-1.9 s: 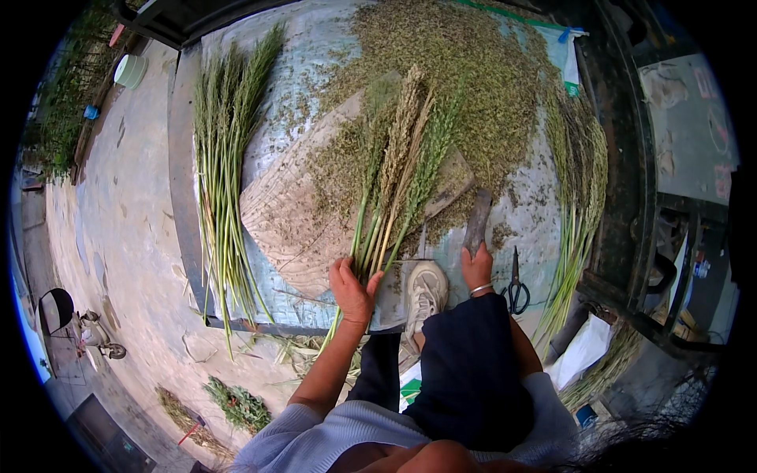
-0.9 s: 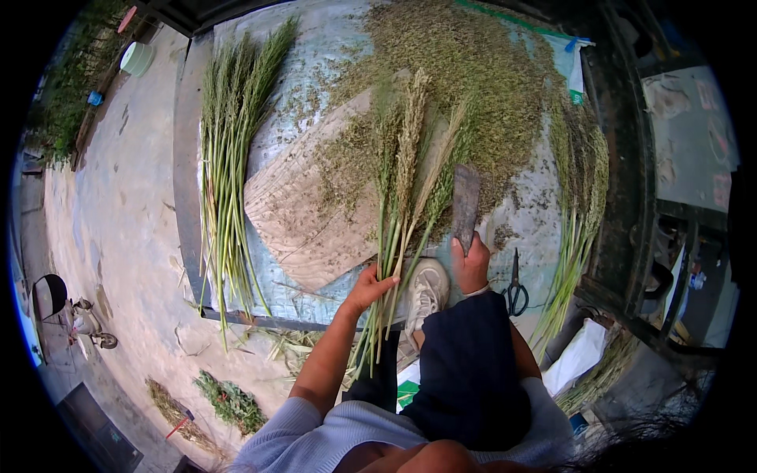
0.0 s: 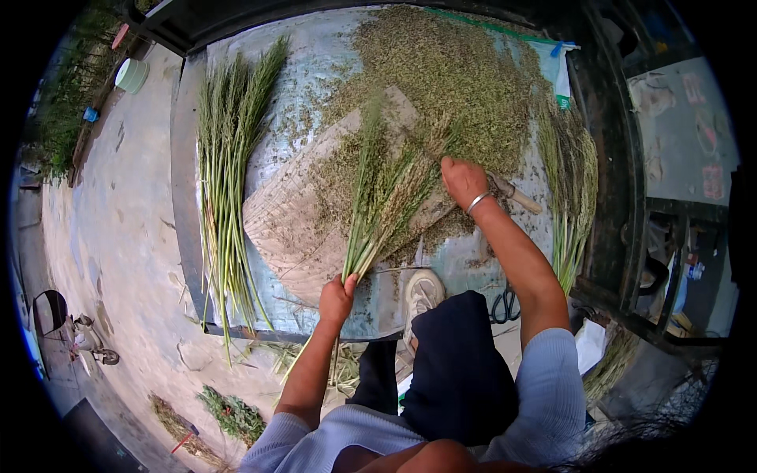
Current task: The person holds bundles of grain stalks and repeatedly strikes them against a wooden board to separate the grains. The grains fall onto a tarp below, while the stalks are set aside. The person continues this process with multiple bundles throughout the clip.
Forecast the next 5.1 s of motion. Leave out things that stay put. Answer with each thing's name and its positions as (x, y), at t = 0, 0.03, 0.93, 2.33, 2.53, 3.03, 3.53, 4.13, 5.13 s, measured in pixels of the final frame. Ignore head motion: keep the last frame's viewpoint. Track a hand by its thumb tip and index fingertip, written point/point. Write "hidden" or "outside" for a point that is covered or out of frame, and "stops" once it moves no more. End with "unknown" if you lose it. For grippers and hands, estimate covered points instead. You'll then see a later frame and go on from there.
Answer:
bundle of grain stalks: (373, 231) (371, 230) (370, 233) (363, 237) (362, 237) (343, 256) (357, 218) stops
large knife with wooden handle: (471, 173) (474, 165) (442, 176) (473, 165) (438, 194) (458, 156) (433, 222) (441, 183) (402, 238)
left hand: (355, 277)/(348, 282) (354, 276)/(347, 281) (350, 279)/(344, 287) (344, 285)/(339, 291) (344, 288)/(339, 295) (329, 309)/(326, 312) (342, 281)/(333, 248) (332, 274)/(346, 246) (330, 278)/(344, 249)
right hand: (446, 174)/(448, 171) (450, 168)/(454, 166) (418, 183)/(419, 181) (450, 166)/(454, 165) (427, 194)/(428, 192) (457, 160)/(465, 161) (432, 233)/(446, 230) (428, 189)/(432, 185) (396, 235)/(395, 234)

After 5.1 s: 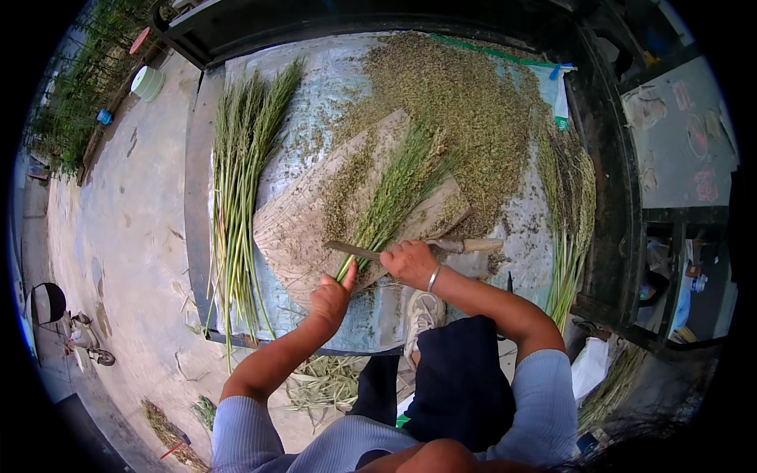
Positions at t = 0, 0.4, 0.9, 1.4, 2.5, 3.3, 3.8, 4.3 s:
bundle of grain stalks: (369, 236) (370, 236) (372, 233) (372, 240) (375, 246) (377, 261) (376, 272) (366, 265)
large knife with wooden handle: (408, 252) (459, 205) (475, 178) (482, 190) (463, 194) (440, 192) (444, 161) (443, 167)
left hand: (336, 290)/(352, 262) (338, 291)/(353, 263) (337, 295)/(349, 266) (338, 296)/(352, 268) (341, 309)/(350, 275) (377, 296)/(372, 303) (378, 318)/(370, 321) (363, 334)/(355, 337)
right hand: (403, 249)/(402, 248) (436, 207)/(438, 205) (462, 184)/(469, 182) (459, 191)/(461, 187) (441, 191)/(440, 186) (429, 196)/(428, 191) (428, 164)/(428, 162) (422, 164)/(423, 162)

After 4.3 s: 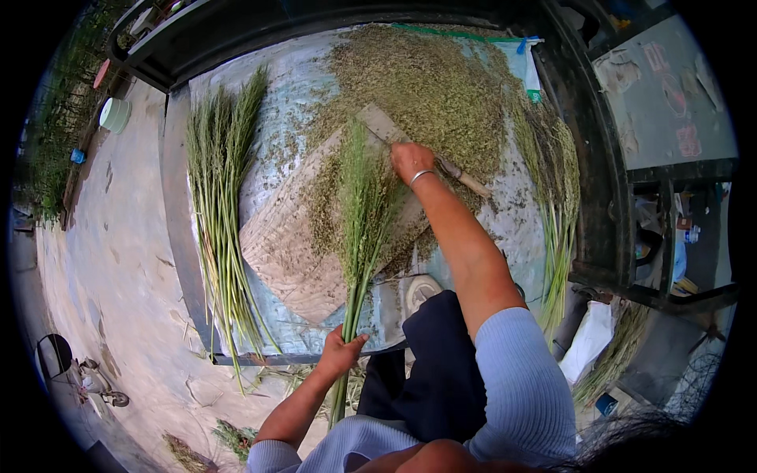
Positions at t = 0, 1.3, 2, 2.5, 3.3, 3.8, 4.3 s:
large knife with wooden handle: (420, 156) (436, 243) (442, 252) (449, 227) (446, 198) (436, 216) (447, 198)
left hand: (368, 335)/(360, 338) (369, 311)/(370, 316) (360, 314)/(362, 306) (361, 307)/(354, 313) (351, 308)/(344, 315) (357, 311)/(349, 314) (353, 306)/(338, 311)
right hand: (399, 156)/(400, 154) (419, 252)/(428, 249) (428, 256)/(436, 253) (431, 230)/(440, 230) (426, 201)/(436, 202) (415, 223)/(426, 220) (423, 205)/(436, 205)

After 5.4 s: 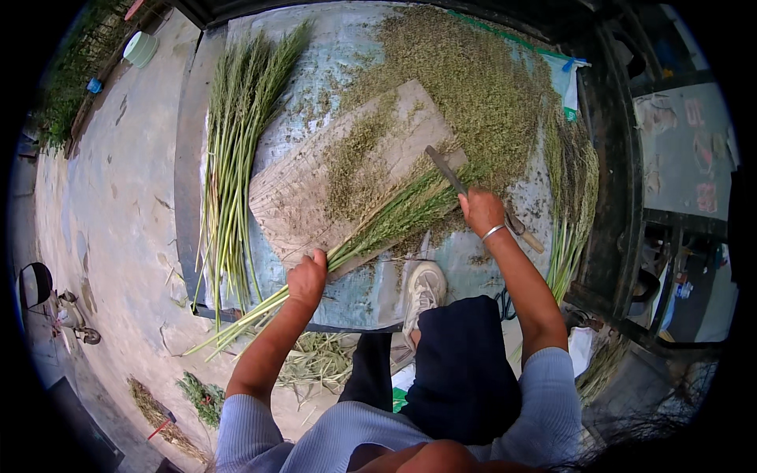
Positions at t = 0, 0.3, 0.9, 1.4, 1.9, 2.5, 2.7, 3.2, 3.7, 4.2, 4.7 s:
bundle of grain stalks: (355, 242) (340, 241) (370, 216) (377, 213) (374, 216) (381, 217) (373, 219) (370, 239) (354, 281) (370, 223) (390, 230)
large knife with wooden handle: (477, 200) (515, 180) (444, 227) (448, 189) (422, 216) (483, 177) (498, 173) (468, 166) (470, 160) (483, 187) (465, 221)
left hand: (315, 264)/(313, 260) (301, 269)/(300, 264) (330, 252)/(354, 222) (329, 250)/(357, 223) (329, 258)/(354, 229) (331, 259)/(353, 232) (319, 271)/(341, 244) (326, 294)/(341, 264) (306, 351)/(308, 322) (356, 292)/(337, 256) (375, 269)/(377, 277)
right hand: (462, 195)/(474, 200) (506, 180)/(514, 188) (437, 229)/(447, 232) (432, 196)/(444, 197) (417, 212)/(423, 212) (463, 177)/(469, 178) (475, 167)/(483, 171) (451, 165)/(455, 167) (457, 160)/(457, 159) (474, 190)/(479, 199) (459, 231)/(462, 237)

